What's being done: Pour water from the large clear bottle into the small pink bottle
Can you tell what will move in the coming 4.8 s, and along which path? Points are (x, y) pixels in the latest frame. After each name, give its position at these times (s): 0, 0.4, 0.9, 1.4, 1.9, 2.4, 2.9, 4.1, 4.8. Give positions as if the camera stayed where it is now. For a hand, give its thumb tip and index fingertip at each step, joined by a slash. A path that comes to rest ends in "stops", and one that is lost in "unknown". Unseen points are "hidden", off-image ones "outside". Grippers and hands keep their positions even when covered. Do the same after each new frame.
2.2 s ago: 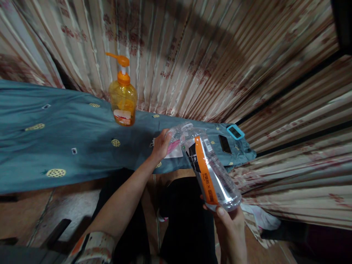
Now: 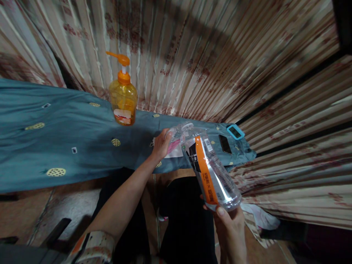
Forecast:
left hand: (170, 132)/(173, 133) (170, 132)/(174, 134) (177, 143)/(173, 132) (175, 144)/(172, 132) (176, 143)/(173, 133) (174, 144)/(171, 134) (170, 146)/(171, 136) (176, 144)/(172, 135) (175, 145)/(172, 135)
right hand: (215, 204)/(219, 189) (216, 202)/(219, 190) (214, 202)/(218, 186) (214, 199)/(218, 182) (212, 199)/(220, 181) (208, 200)/(214, 185) (212, 200)/(215, 187) (218, 202)/(218, 188) (214, 203)/(216, 188)

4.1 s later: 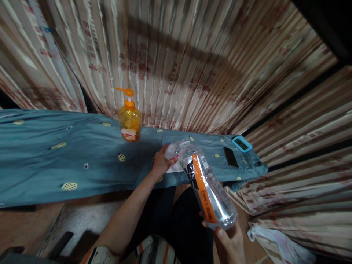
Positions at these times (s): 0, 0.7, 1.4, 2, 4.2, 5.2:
right hand: (216, 224)/(220, 207) (213, 225)/(218, 208) (212, 225)/(217, 204) (212, 221)/(218, 207) (215, 224)/(221, 207) (211, 233)/(219, 204)

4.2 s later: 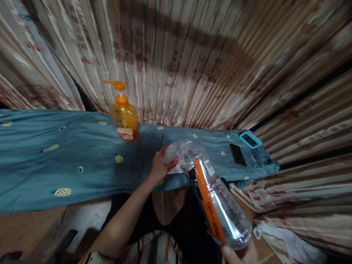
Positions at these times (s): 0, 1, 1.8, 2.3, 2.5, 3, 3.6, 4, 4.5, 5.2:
right hand: (223, 238)/(229, 213) (218, 250)/(226, 211) (212, 245)/(226, 212) (211, 247)/(226, 212) (210, 245)/(226, 212) stops

